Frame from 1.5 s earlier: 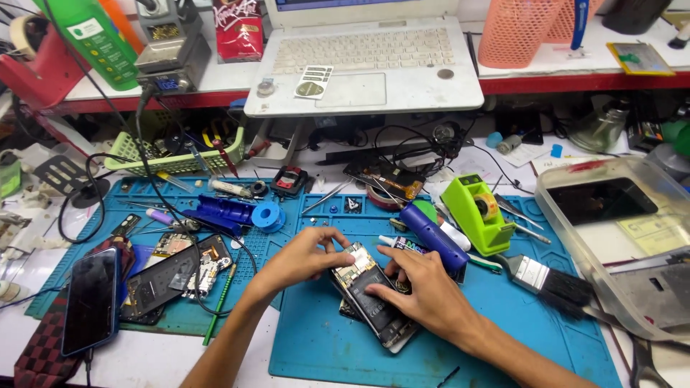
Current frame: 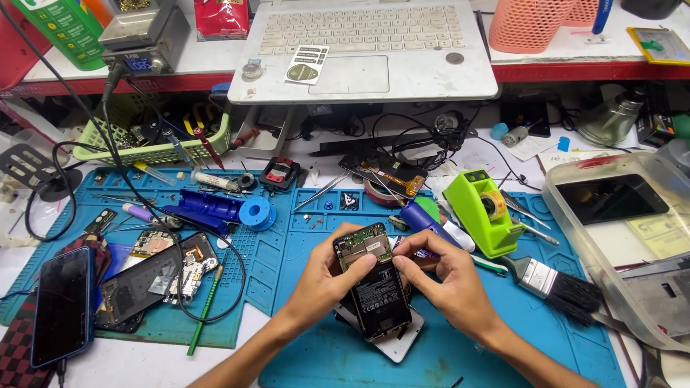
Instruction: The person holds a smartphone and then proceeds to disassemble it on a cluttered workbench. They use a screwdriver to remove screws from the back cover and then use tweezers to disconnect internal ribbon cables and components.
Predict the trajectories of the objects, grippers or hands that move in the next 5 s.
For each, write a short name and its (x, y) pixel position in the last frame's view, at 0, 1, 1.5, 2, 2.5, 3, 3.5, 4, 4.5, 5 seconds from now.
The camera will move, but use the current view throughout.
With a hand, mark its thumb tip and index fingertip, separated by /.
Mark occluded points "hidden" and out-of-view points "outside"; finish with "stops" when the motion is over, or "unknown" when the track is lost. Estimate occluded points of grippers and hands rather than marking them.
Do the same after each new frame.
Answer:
opened smartphone with exposed battery: (373, 282) (375, 284) (375, 284) (375, 287) (301, 233) (278, 212) (285, 215) (344, 261) (348, 267) (351, 268)
metal tweezers: (320, 193) (320, 193) (320, 193) (320, 193) (320, 193) (329, 189) (338, 186) (440, 223) (431, 228) (437, 228)
left hand: (373, 258)/(376, 242) (380, 270)/(382, 250) (379, 269)/(381, 251) (381, 272)/(386, 249) (302, 206)/(298, 206) (274, 185)/(272, 177) (276, 185)/(273, 179) (353, 233)/(356, 224) (362, 247)/(363, 233) (365, 252)/(362, 235)
right hand: (396, 260)/(396, 258) (405, 259)/(401, 262) (398, 264)/(402, 260) (397, 268)/(402, 265) (368, 230)/(368, 231) (325, 191)/(313, 187) (362, 195)/(360, 176) (429, 233)/(425, 221) (425, 243)/(427, 232) (426, 243)/(427, 236)

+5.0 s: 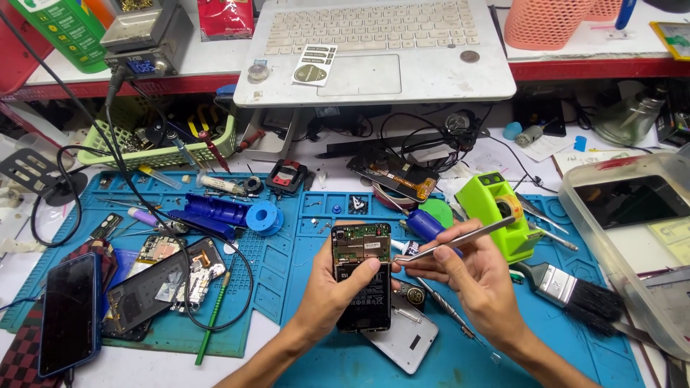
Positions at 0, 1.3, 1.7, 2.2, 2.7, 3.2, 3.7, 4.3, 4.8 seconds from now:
opened smartphone with exposed battery: (362, 277) (362, 281) (360, 284) (360, 282) (357, 284) (370, 291) (375, 291) (378, 291) (381, 293)
metal tweezers: (457, 240) (463, 252) (460, 254) (463, 255) (476, 259) (433, 275) (435, 278) (439, 272) (436, 268)
left hand: (377, 262)/(373, 243) (386, 271)/(382, 265) (382, 272)/(377, 275) (384, 273)/(377, 275) (384, 274)/(376, 279) (397, 296)/(388, 294) (399, 296)/(390, 294) (404, 288)/(389, 285) (405, 287)/(394, 281)
right hand: (440, 251)/(441, 244) (439, 261)/(438, 252) (438, 265)/(439, 255) (439, 266)/(439, 256) (450, 270)/(446, 260) (400, 298)/(403, 293) (402, 300)/(407, 295) (404, 290)/(413, 289) (405, 290)/(417, 288)

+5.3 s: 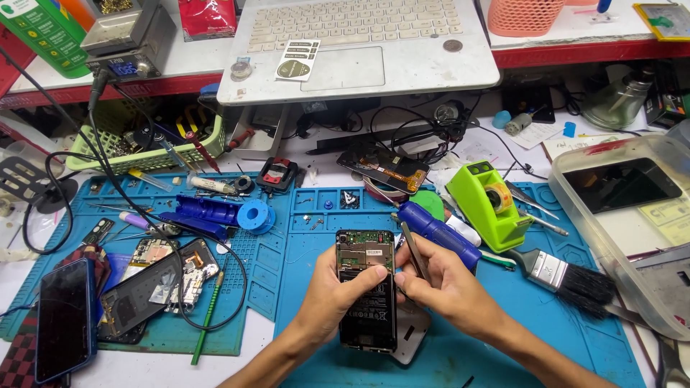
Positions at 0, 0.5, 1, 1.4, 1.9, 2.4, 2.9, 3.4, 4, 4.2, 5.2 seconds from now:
opened smartphone with exposed battery: (367, 289) (370, 289) (370, 289) (365, 283) (313, 233) (320, 224) (338, 239) (360, 256) (358, 256) (357, 255) (382, 274)
metal tweezers: (414, 253) (415, 254) (417, 256) (416, 250) (416, 254) hidden hidden hidden hidden (441, 287) (441, 287)
small metal bracket: (395, 305) (395, 305) (395, 305) (395, 305) (395, 305) (395, 305) (388, 287) (381, 270) (379, 266) (406, 228) (382, 258)
left hand: (384, 269)/(383, 254) (388, 273)/(387, 257) (390, 273)/(388, 260) (386, 268)/(385, 249) (310, 219)/(301, 210) (315, 208)/(318, 188) (335, 238)/(338, 203) (373, 262)/(369, 216) (369, 259)/(366, 216) (366, 262)/(361, 212) (386, 272)/(393, 229)
right hand: (395, 275)/(395, 270) (396, 280)/(400, 273) (397, 279)/(405, 278) (394, 270)/(399, 272) (414, 269)/(418, 247) (392, 315)/(395, 302) (389, 314)/(381, 306) (390, 273)/(386, 257) (399, 275)/(388, 262) (434, 237)/(425, 235) (403, 268)/(393, 256)

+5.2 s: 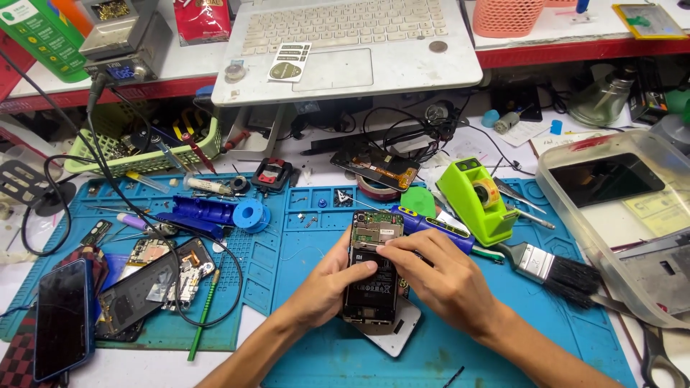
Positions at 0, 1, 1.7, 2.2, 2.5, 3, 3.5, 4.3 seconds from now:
opened smartphone with exposed battery: (373, 267) (374, 270) (350, 249) (339, 241) (339, 244) (342, 250) (355, 266) (359, 274)
precision screwdriver: (401, 261) (401, 261) (401, 261) (401, 261) (401, 261) (399, 256) (426, 224) (424, 234)
small metal bracket: (370, 247) (372, 248) (352, 223) (340, 217) (340, 219) (345, 225) (364, 240) hidden
left hand: (377, 264)/(384, 224) (363, 245)/(360, 225) (338, 223)/(338, 208) (326, 216)/(311, 203) (328, 218)/(328, 203) (335, 218)/(343, 216) (357, 236)/(369, 205) (381, 264)/(381, 261)
right hand: (393, 260)/(383, 248) (396, 261)/(380, 246) (405, 256)/(411, 256) (418, 286)/(415, 260) (417, 288)/(412, 263) (413, 274)/(414, 257) (433, 221)/(430, 210) (422, 230)/(426, 220)

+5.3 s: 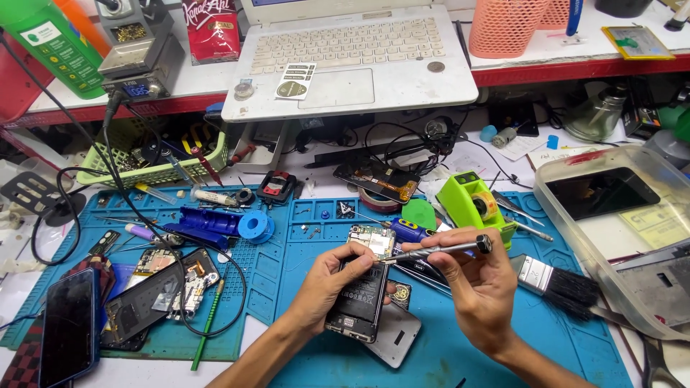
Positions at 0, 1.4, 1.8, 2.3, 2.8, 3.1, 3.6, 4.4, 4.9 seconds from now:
opened smartphone with exposed battery: (361, 283) (369, 294) (368, 294) (368, 295) (369, 295) (371, 297) (370, 293) (366, 290) (363, 291)
precision screwdriver: (437, 251) (414, 269) (415, 267) (420, 264) (418, 263) (418, 258) (424, 243) (421, 253) (443, 257)
left hand: (373, 258)/(370, 263) (376, 263)/(373, 221) (374, 261)/(375, 222) (375, 263)/(380, 228) (375, 262)/(385, 244) (378, 263)/(390, 259) (387, 274)/(388, 273) (389, 279)/(382, 275) (375, 261)/(370, 264)
right hand: (436, 261)/(446, 244) (417, 283)/(436, 274) (419, 289)/(440, 272) (428, 279)/(438, 269) (419, 277)/(435, 267) (426, 272)/(443, 254) (440, 234)/(455, 212) (430, 253)/(452, 232) (451, 262)/(496, 253)

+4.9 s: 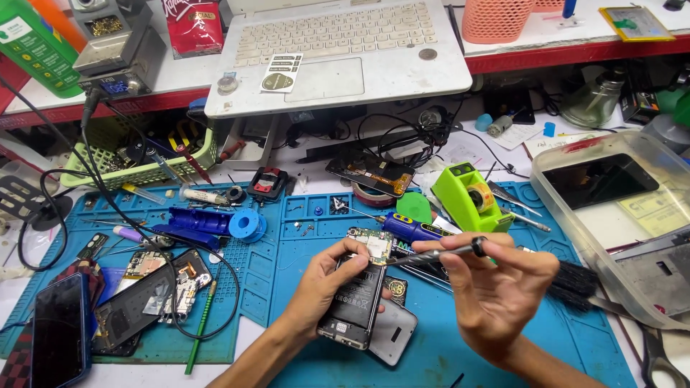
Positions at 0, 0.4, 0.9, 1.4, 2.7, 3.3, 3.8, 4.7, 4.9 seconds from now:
opened smartphone with exposed battery: (357, 289) (361, 295) (361, 296) (360, 295) (376, 314) (367, 305) (363, 300) (366, 304) (369, 308)
precision screwdriver: (437, 254) (433, 264) (430, 269) (425, 268) (413, 280) (424, 269) (427, 261) (419, 265) (415, 273)
left hand: (368, 258)/(364, 260) (371, 262)/(369, 266) (373, 263)/(369, 267) (372, 262)/(368, 266) (391, 300)/(392, 246) (385, 279)/(383, 271) (379, 269)/(377, 272) (382, 288)/(368, 218) (387, 293)/(382, 224)
right hand: (445, 259)/(492, 249) (440, 273)/(490, 267) (438, 279)/(484, 272) (437, 275)/(477, 272) (409, 290)/(446, 284) (435, 277)/(471, 275) (435, 271)/(472, 261) (426, 278)/(456, 267) (419, 284)/(442, 279)

